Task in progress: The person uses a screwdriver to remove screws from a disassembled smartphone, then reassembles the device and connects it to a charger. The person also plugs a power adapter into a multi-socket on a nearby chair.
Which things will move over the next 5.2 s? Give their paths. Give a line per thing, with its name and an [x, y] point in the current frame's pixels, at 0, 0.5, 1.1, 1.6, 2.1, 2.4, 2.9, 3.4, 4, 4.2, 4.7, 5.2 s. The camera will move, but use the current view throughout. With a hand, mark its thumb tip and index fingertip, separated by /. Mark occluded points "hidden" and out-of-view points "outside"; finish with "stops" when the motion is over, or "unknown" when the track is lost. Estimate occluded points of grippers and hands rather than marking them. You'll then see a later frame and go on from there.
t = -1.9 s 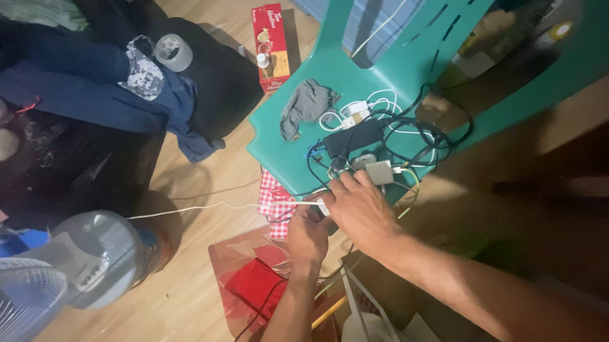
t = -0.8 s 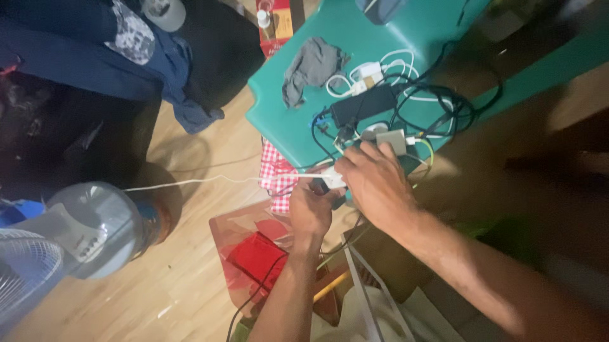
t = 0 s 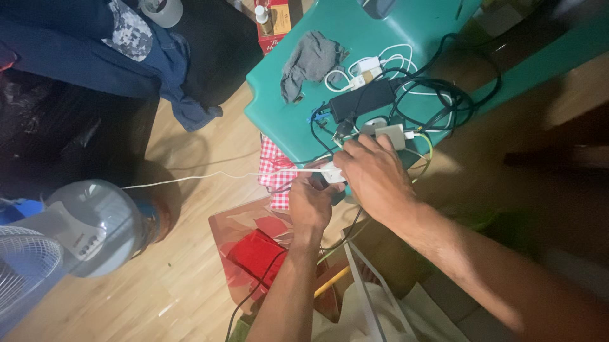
white power plug with cord: [332, 172] [331, 172] [332, 174] [342, 169] [339, 172] [338, 173] [339, 173] [335, 176] [358, 172] [355, 171] [357, 177] [353, 173]
left hand: [342, 184]/[326, 184] [342, 185]/[325, 185] [343, 186]/[328, 168] [331, 193]/[328, 174] [325, 166]/[334, 160] [341, 187]/[327, 164] [340, 188]/[327, 165] [342, 191]/[329, 173] [340, 188]/[334, 166] [345, 183]/[337, 165] [347, 173]/[333, 165] [342, 168]/[328, 162]
right hand: [348, 169]/[342, 164] [347, 171]/[344, 168] [346, 174]/[342, 169] [346, 172]/[346, 168] [343, 174]/[345, 173] [347, 175]/[346, 171] [349, 175]/[346, 171] [344, 178]/[342, 172] [366, 176]/[362, 165] [362, 177]/[361, 166] [358, 183]/[359, 175] [354, 179]/[354, 169]

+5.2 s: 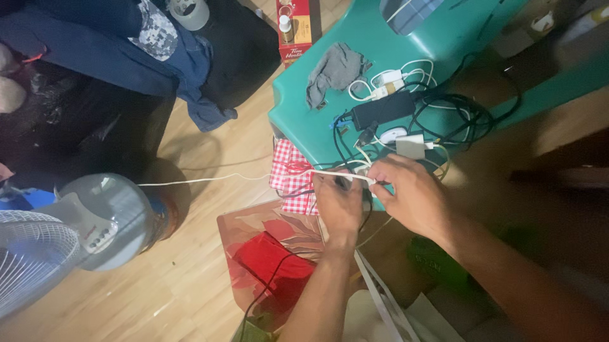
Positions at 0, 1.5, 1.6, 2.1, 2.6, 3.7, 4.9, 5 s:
white power plug with cord: [371, 181] [332, 172] [330, 172] [334, 179] hidden outside stops
left hand: [358, 177]/[344, 170] [337, 190]/[331, 184] [336, 191]/[331, 186] [337, 202]/[332, 196] [328, 288]/[326, 258] outside outside outside
right hand: [372, 187]/[373, 178] [347, 178]/[342, 170] [348, 178]/[341, 169] [344, 191]/[335, 174] outside/[329, 303] outside outside outside

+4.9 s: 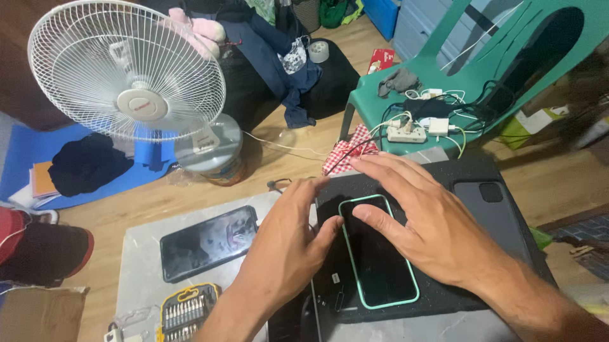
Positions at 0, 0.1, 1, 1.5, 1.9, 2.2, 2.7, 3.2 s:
left hand: [340, 220]/[326, 180] [334, 224]/[320, 180] [264, 275]/[249, 235] [256, 269]/[239, 234] [265, 266]/[247, 233] [278, 257]/[258, 223] [284, 218]/[269, 180] [296, 207]/[280, 163]
right hand: [359, 215]/[358, 160] [359, 218]/[356, 162] [345, 245]/[344, 187] [370, 244]/[375, 195] [364, 242]/[365, 197] [337, 223]/[331, 193] [314, 188]/[314, 175] [302, 184]/[302, 173]

